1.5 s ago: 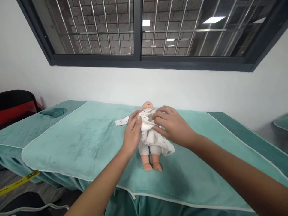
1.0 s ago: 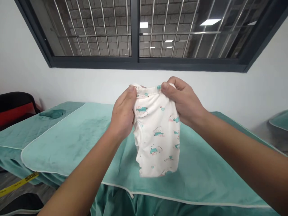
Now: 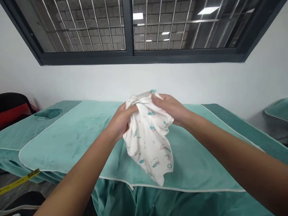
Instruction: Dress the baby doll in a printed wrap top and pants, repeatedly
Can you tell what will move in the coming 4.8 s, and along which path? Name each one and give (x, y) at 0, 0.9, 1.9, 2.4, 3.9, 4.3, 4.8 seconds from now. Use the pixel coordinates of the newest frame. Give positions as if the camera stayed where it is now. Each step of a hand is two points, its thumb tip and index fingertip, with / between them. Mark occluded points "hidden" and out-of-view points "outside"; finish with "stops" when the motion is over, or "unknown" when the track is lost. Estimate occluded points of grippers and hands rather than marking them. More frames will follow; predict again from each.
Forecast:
white printed baby pants: (148, 133) (140, 147) (152, 160) (149, 147) (145, 145) (148, 149) (155, 163)
left hand: (143, 107)/(145, 105) (139, 124)/(144, 122) (155, 143)/(156, 143) (152, 129)/(146, 131) (140, 122)/(145, 125) (145, 131)/(147, 130) (145, 158)/(145, 153)
right hand: (149, 102)/(148, 110) (144, 134)/(140, 135) (162, 145)/(159, 142) (161, 132)/(159, 132) (145, 131)/(142, 128) (145, 131)/(142, 130) (145, 142)/(145, 143)

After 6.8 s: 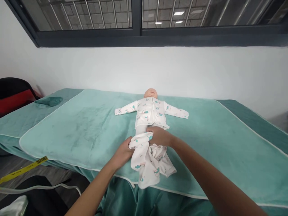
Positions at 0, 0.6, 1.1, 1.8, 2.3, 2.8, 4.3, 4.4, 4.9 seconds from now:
white printed baby pants: (148, 159) (147, 150) (147, 150) (147, 149) (149, 149) stops
left hand: (139, 151)/(136, 147) (136, 128)/(135, 126) (139, 127)/(136, 126) (134, 127)/(135, 123) (146, 124)/(147, 117) unknown
right hand: (149, 141)/(152, 138) (150, 130)/(150, 131) (146, 135)/(147, 130) (150, 133)/(150, 131) (154, 122)/(157, 119) (182, 121)/(183, 123) (163, 133)/(164, 134) (164, 131)/(164, 132) (154, 127)/(155, 128)

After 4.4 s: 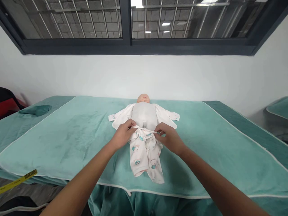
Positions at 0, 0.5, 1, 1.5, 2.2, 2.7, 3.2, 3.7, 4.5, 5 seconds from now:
white printed baby pants: (146, 152) (145, 153) (145, 152) (144, 143) (145, 142) stops
left hand: (135, 128)/(135, 129) (138, 125)/(138, 127) (129, 126)/(132, 121) (134, 115)/(134, 114) (136, 113)/(136, 117) (135, 114)/(137, 116) (135, 113)/(137, 113) (136, 114)/(138, 115) (135, 113)/(136, 114) (134, 113)/(137, 113)
right hand: (157, 134)/(157, 135) (148, 131)/(149, 132) (159, 134)/(160, 134) (157, 117)/(153, 115) (156, 117)/(155, 117) (152, 116)/(151, 115) (155, 113)/(156, 115) (155, 117)/(155, 116) (153, 116)/(151, 112) (152, 116)/(150, 114)

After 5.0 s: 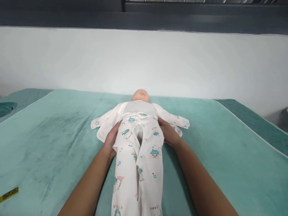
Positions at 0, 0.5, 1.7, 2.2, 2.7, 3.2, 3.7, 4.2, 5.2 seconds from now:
white printed baby pants: (140, 161) (142, 161) (149, 161) (145, 158) (146, 154) (144, 147) (145, 148) (144, 148) (141, 156)
left hand: (125, 123)/(130, 120) (130, 133)/(129, 125) (129, 128)/(127, 125) (125, 119)/(122, 118) (127, 110)/(130, 110) (129, 112)/(132, 110) (126, 104)/(127, 110) (128, 107)/(129, 106) (112, 161)/(117, 155)
right hand: (151, 125)/(149, 121) (150, 127)/(146, 124) (153, 124)/(149, 120) (157, 121)/(155, 116) (158, 120)/(154, 113) (159, 113)/(155, 110) (156, 105)/(155, 108) (154, 105)/(153, 108) (158, 190)/(150, 183)

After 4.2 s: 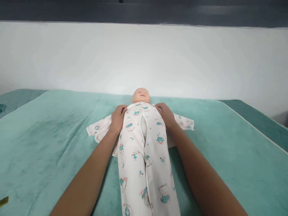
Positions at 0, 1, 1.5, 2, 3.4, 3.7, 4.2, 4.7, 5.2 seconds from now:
white printed baby pants: (145, 156) (142, 171) (142, 173) (143, 182) (143, 170) (141, 168) (143, 166) (139, 166) (137, 174)
left hand: (127, 110)/(128, 108) (107, 174)/(114, 168) outside outside (118, 159)/(122, 147) (130, 151)/(134, 144) (136, 158)/(139, 151) (130, 155)/(135, 149) (121, 182)/(125, 181)
right hand: (155, 107)/(155, 110) outside/(154, 208) outside outside (160, 162)/(150, 157) (152, 159)/(144, 148) unknown

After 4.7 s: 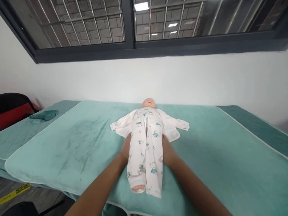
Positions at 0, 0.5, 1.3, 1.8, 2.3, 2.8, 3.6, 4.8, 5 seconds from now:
white printed baby pants: (146, 150) (145, 157) (145, 171) stops
white printed wrap top: (149, 123) (149, 123) (147, 130) (147, 128) (147, 130) (148, 132) stops
left hand: (141, 136)/(143, 135) (135, 151)/(137, 153) (116, 129)/(116, 133) (143, 153)/(144, 152) (127, 153)/(131, 151) (135, 128)/(135, 128) (146, 110)/(146, 112) (150, 109)/(148, 111) (150, 110)/(149, 109)
right hand: (151, 149)/(147, 143) (163, 154)/(161, 160) (174, 133)/(178, 134) (153, 151)/(152, 149) (161, 150)/(162, 152) (158, 133)/(157, 135) (152, 109)/(154, 113) (149, 111)/(149, 112) (149, 114)/(148, 113)

